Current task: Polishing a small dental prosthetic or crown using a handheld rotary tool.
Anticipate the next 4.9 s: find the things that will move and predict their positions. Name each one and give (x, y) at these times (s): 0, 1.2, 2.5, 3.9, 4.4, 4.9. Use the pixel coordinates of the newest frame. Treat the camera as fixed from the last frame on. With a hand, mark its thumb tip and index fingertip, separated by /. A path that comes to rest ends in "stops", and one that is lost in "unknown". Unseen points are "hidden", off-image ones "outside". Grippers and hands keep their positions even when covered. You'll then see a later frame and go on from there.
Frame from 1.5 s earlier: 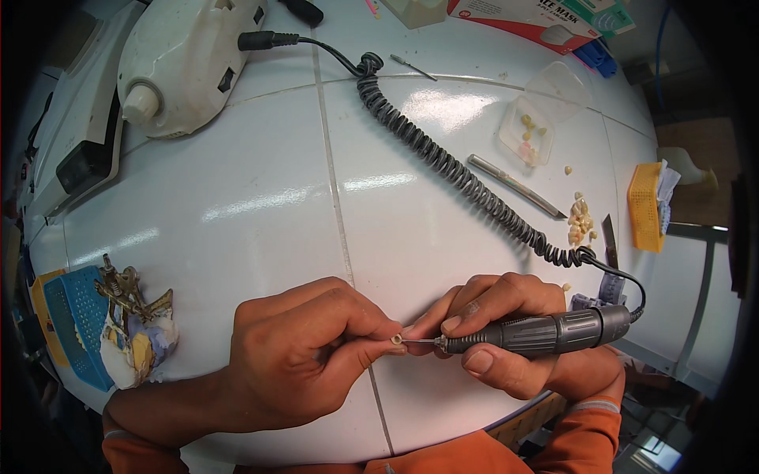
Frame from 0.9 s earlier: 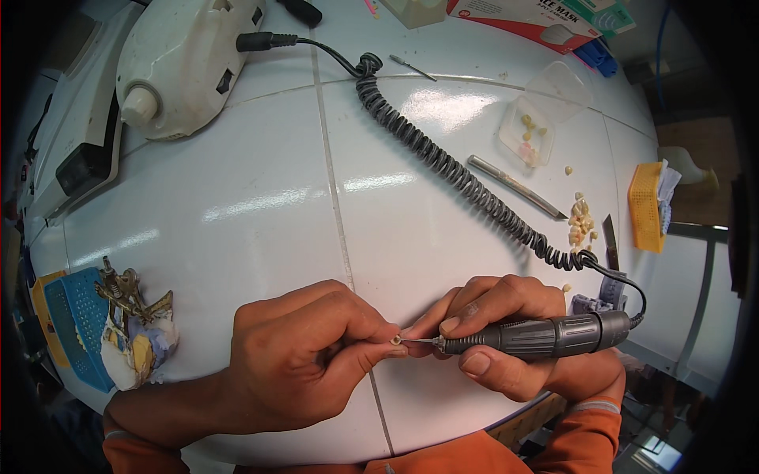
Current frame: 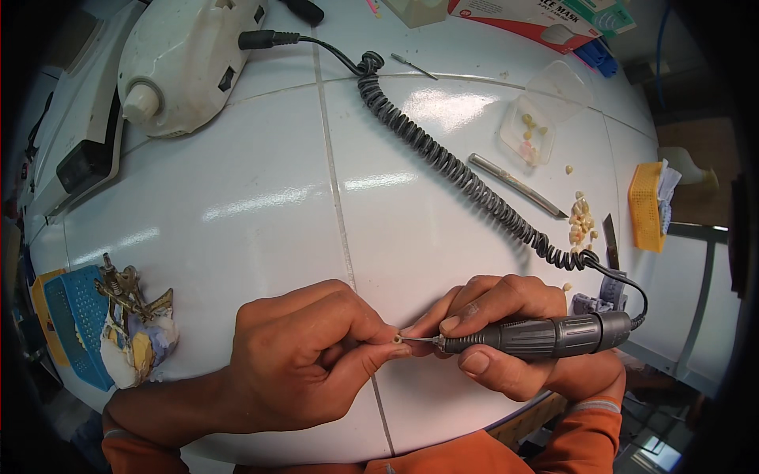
left hand: (400, 349)/(378, 343) (396, 342)/(381, 343) (386, 344)/(373, 341) unknown

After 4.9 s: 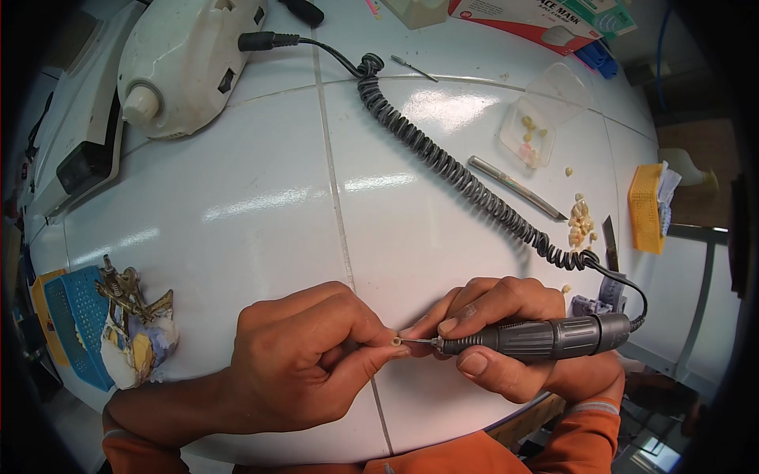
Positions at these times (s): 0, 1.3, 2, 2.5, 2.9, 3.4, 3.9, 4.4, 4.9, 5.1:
right hand: (456, 360)/(448, 333) (469, 352)/(455, 320) (468, 355)/(455, 326) (460, 356)/(451, 328) stops

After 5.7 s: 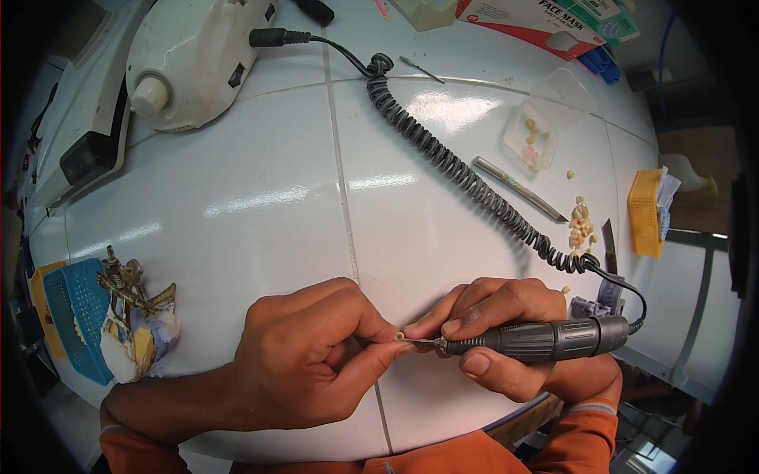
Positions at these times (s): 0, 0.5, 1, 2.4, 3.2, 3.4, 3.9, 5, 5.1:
dark gray corded rotary handpiece: (534, 341) (535, 341) hidden (534, 343) (542, 325) (542, 315) (546, 317) (541, 330) (540, 328)
small ivory dental crown: (400, 335) (400, 336) (400, 338) hidden (400, 315) (402, 296) (401, 315) (406, 330) (406, 330)

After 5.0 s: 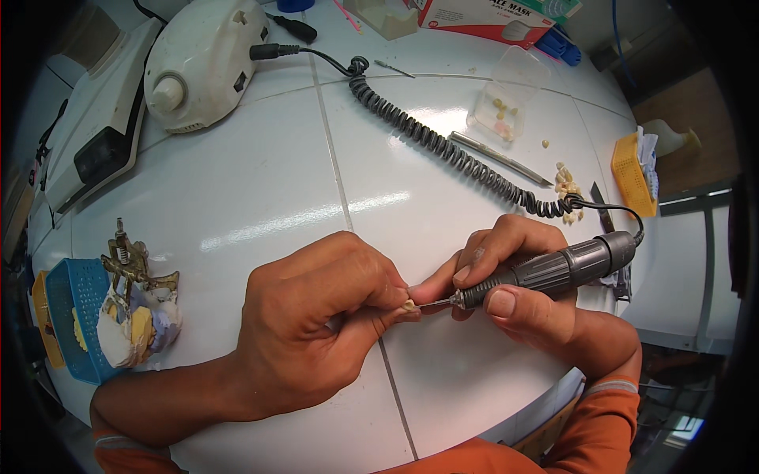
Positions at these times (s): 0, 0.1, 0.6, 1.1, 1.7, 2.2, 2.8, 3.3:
small ivory dental crown: (410, 306) (410, 306) (408, 306) (410, 307) (409, 299) (405, 286) (406, 293) (407, 297)
left hand: (393, 309)/(385, 310) (394, 308)/(387, 309) (397, 311)/(388, 311) (391, 313)/(384, 315) (404, 308)/(395, 304) (396, 295)/(395, 285) (390, 306)/(392, 298) (389, 309)/(390, 302)
right hand: (491, 299)/(475, 279) (489, 300)/(472, 281) (486, 298)/(469, 282) (485, 297)/(466, 283) (498, 288)/(469, 274) (491, 286)/(464, 264) (482, 297)/(461, 273) (481, 300)/(461, 276)

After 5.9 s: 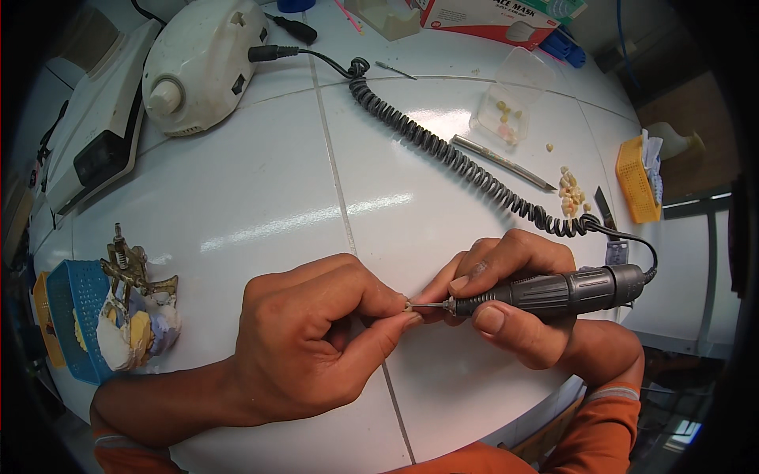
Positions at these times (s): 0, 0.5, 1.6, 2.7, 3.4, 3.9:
dark gray corded rotary handpiece: hidden (545, 293) (550, 290) (545, 292) (554, 311) (556, 290)
left hand: (389, 319)/(390, 314) (390, 320)/(390, 312) (395, 313)/(391, 306) (396, 311)/(393, 297) (397, 317)/(384, 312) (397, 318)/(384, 296)

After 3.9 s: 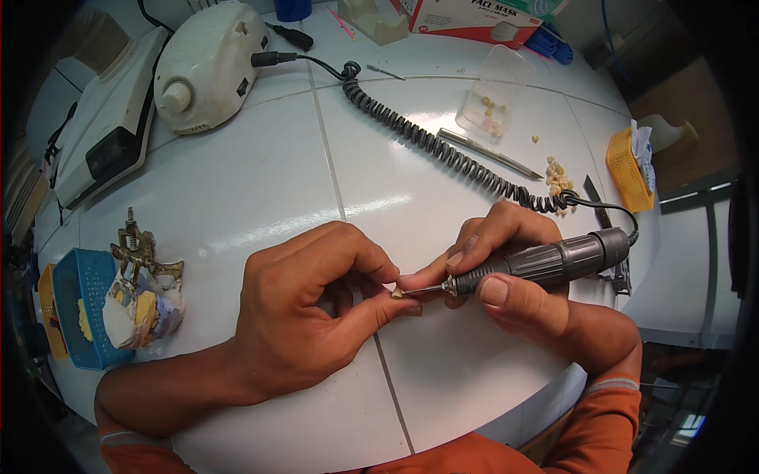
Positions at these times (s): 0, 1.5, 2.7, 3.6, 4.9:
dark gray corded rotary handpiece: (540, 265) (529, 329) (528, 302) (528, 318) (527, 290)
small ivory dental crown: (397, 293) (394, 295) (374, 293) (377, 296) (389, 289)
left hand: (390, 303)/(376, 280) (381, 304)/(382, 290) (370, 304)/(357, 286) (364, 306)/(372, 288) (372, 302)/(375, 286)
right hand: (485, 281)/(460, 266) (438, 324)/(440, 295) (445, 321)/(441, 295) (439, 329)/(436, 296) (440, 307)/(436, 286)

